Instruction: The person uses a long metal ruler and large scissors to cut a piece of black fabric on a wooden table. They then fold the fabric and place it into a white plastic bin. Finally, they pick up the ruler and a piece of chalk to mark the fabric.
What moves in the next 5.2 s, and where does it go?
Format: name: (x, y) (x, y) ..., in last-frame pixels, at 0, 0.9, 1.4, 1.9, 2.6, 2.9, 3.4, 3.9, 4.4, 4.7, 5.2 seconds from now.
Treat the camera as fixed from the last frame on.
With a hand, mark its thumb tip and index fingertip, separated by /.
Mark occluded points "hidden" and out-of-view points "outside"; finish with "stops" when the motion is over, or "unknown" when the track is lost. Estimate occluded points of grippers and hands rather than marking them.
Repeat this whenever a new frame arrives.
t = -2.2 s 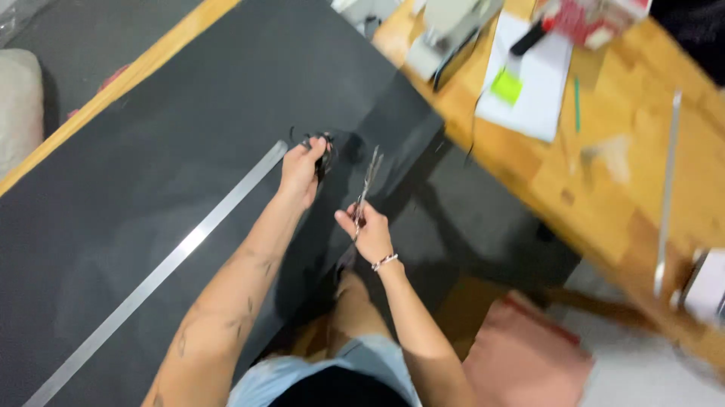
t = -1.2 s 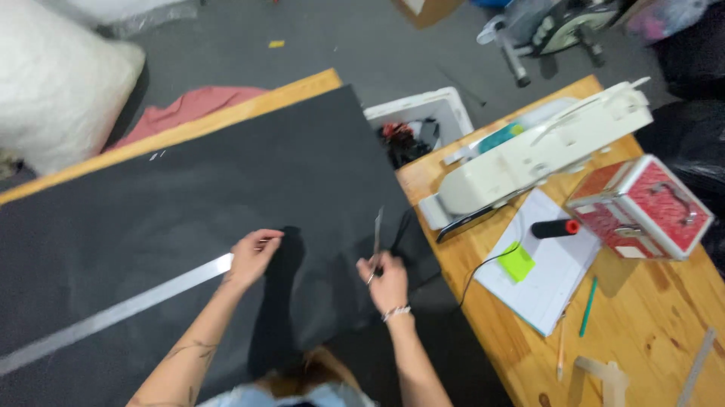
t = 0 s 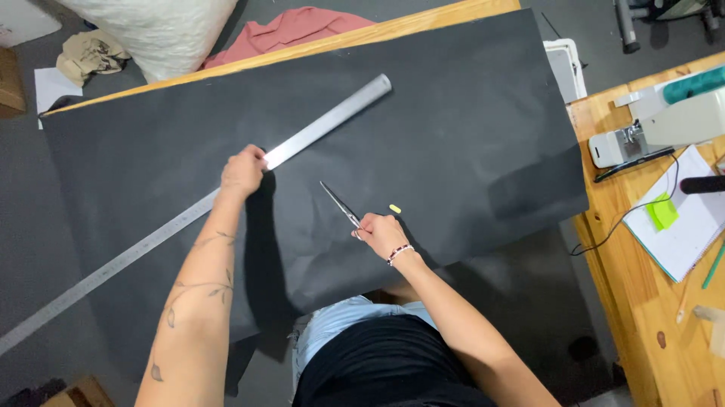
long metal ruler: (190, 215) (195, 240) stops
large silver scissors: (348, 211) (296, 204) stops
small yellow chalk piece: (395, 208) (395, 208) (426, 201) (515, 222) (630, 250) stops
large black fabric sheet: (300, 175) (300, 175) (300, 175) (300, 175) (300, 175) (300, 175) (413, 206) (393, 226) (353, 243) (316, 247) (319, 245)
left hand: (262, 165)/(263, 160) (244, 133)/(230, 111) (378, 217)/(374, 201) (442, 243)/(433, 225) (416, 268)/(401, 251) (400, 269)/(382, 253) (403, 272)/(388, 250) (406, 268)/(391, 249) (403, 267)/(389, 249) (383, 264)/(378, 251) (331, 251)/(319, 240)
right hand: (360, 236)/(362, 233) (342, 215)/(339, 205) (417, 203)/(423, 189) (634, 255)/(642, 255) (526, 224)/(551, 208) (527, 216)/(549, 200) (534, 209)/(545, 203) (551, 212)/(551, 209) (479, 258)/(471, 235) (416, 290)/(419, 278) (454, 211)/(466, 197)

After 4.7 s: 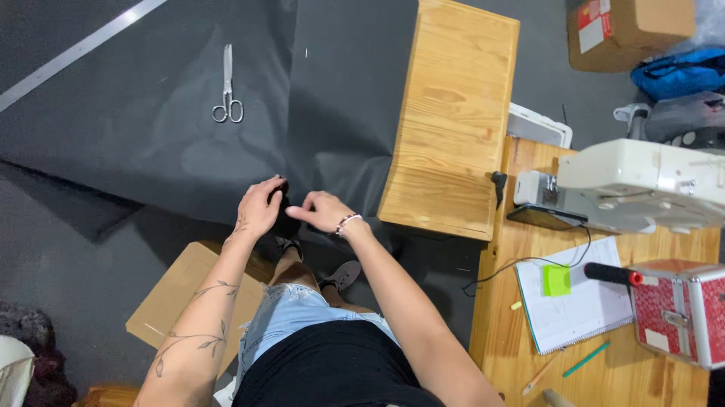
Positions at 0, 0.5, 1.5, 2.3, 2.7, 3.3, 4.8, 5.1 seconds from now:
long metal ruler: (77, 51) (77, 51) (77, 51) (77, 51) (77, 51) (77, 51) (238, 56) (339, 105)
large silver scissors: (228, 89) (228, 89) (228, 89) (228, 89) (228, 89) (228, 89) (383, 141) (497, 271)
large black fabric sheet: (210, 113) (204, 98) (264, 108) (331, 101) stops
left hand: (280, 191)/(284, 180) (237, 149)/(231, 131) (303, 150)/(297, 127) (304, 155)/(298, 126) (311, 168)/(309, 150) (286, 205)/(288, 198) (196, 92)/(203, 93) (287, 116)/(277, 127)
right hand: (285, 212)/(302, 213) (373, 180)/(394, 180) (483, 197)/(497, 203) (530, 301)/(532, 301) (537, 279)/(530, 277) (446, 205)/(429, 214) (373, 150)/(377, 166) (474, 274)/(468, 279)

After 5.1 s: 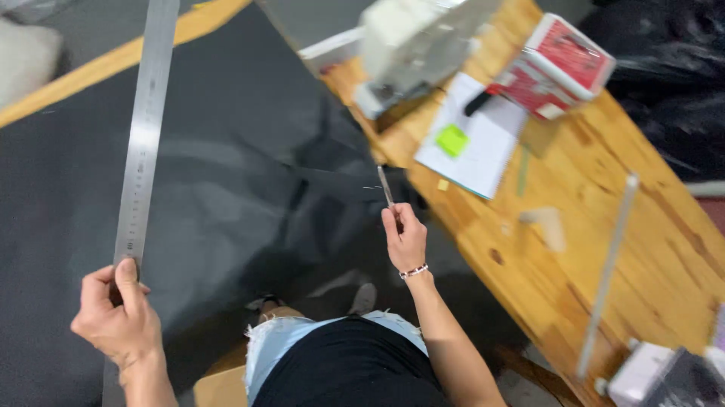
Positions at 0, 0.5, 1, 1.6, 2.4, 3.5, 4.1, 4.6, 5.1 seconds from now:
long metal ruler: (134, 220) (541, 215) (545, 194) (540, 201) (544, 187) hidden hidden hidden hidden
large silver scissors: (390, 200) (574, 297) (563, 304) (563, 289) (567, 303) hidden hidden hidden hidden
large black fabric sheet: (181, 192) (181, 192) (181, 192) (181, 192) (181, 192) (28, 251) outside (20, 280) (69, 268)
left hand: (121, 257)/(126, 271) (499, 213)/(488, 221) (509, 194)/(499, 201) (503, 218)/(503, 199) (275, 290)/(269, 280) (157, 265)/(120, 268) (192, 356)/(175, 337) (208, 295)/(212, 324) (235, 291)/(243, 302)
right hand: (387, 213)/(390, 218) (555, 299)/(545, 304) (539, 303)/(541, 304) (540, 292)/(556, 290) (398, 212)/(408, 177) (190, 266)/(182, 247) outside outside (186, 109)/(194, 100)

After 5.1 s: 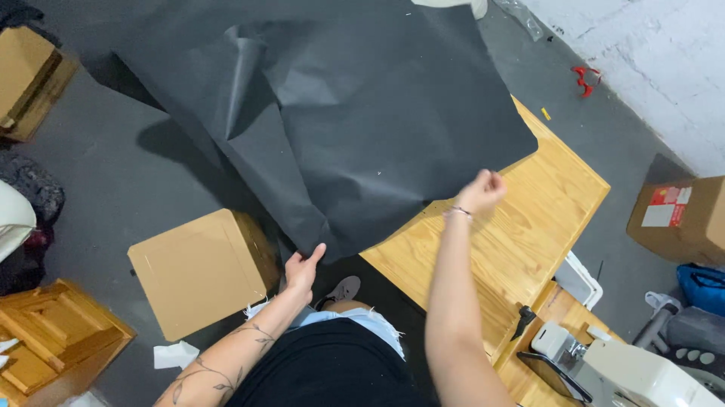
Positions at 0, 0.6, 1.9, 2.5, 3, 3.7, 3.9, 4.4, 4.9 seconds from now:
large black fabric sheet: (323, 107) (308, 104) (412, 52) (352, 112) (345, 93) (353, 76) (352, 91) (315, 42) (320, 23)
left hand: (325, 244)/(311, 248) (191, 222)/(190, 221) unknown
right hand: (486, 171)/(495, 174) (468, 143)/(474, 150) (627, 200)/(633, 203) (520, 219)/(541, 226) (543, 214)/(542, 221) (612, 193)/(608, 204) (593, 193)/(590, 202) (587, 186)/(586, 198) (608, 157)/(605, 165)

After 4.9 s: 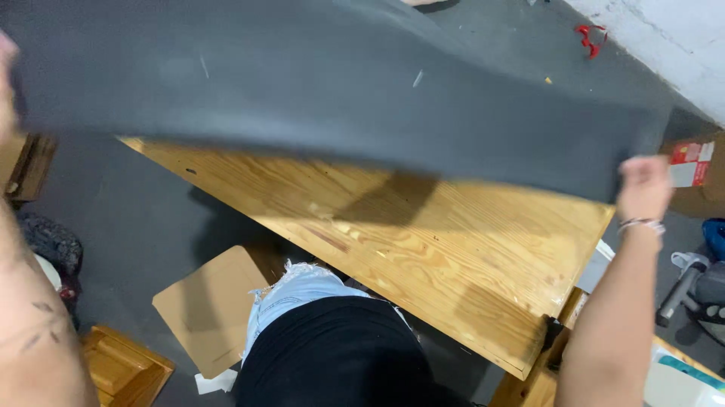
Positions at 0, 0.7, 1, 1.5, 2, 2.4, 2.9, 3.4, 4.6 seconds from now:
large black fabric sheet: (306, 79) (312, 147) (320, 150) (324, 146) (323, 148) (327, 146) (324, 149) (330, 150) (352, 132)
left hand: (13, 41)/(29, 34) (151, 265)/(136, 275) (149, 266)/(139, 277) (156, 272)/(156, 277) (176, 271)/(171, 275) (179, 267)/(157, 274) (181, 273)/(162, 270) (203, 297)/(199, 294) (286, 268)/(283, 257)
right hand: (633, 157)/(631, 165) (529, 231)/(534, 244) (529, 241)/(552, 255) (547, 220)/(553, 233) (552, 228)/(560, 228) (542, 235)/(562, 238) (527, 228)/(553, 234) (526, 223)/(545, 231) (461, 226)/(475, 228)

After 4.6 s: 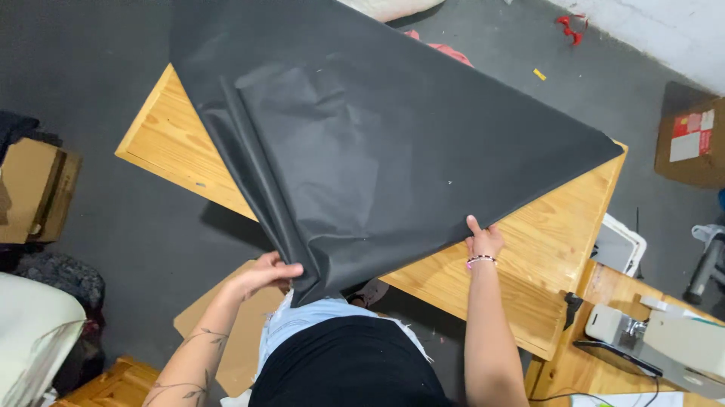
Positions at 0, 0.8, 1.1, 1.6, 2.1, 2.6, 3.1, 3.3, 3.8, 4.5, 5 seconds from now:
large black fabric sheet: (351, 136) (304, 132) (287, 122) (269, 107) (300, 98) (287, 116) (276, 130) (278, 122) (275, 130) (297, 96) (316, 87)
left hand: (302, 272)/(297, 263) (175, 215)/(151, 209) (153, 214)/(120, 209) (349, 140)/(343, 108) (383, 156)/(384, 130) (388, 156)/(390, 125) (388, 155)/(390, 126) (389, 153)/(391, 123) (390, 155)/(392, 126) (390, 152)/(392, 124) outside
right hand: (468, 217)/(483, 218) (365, 252)/(371, 249) (443, 225)/(451, 243) (342, 255)/(365, 252) (467, 183)/(482, 184) (438, 50)/(446, 69) (415, 57)/(413, 64) (421, 65)/(426, 71) (418, 67)/(422, 74) outside outside

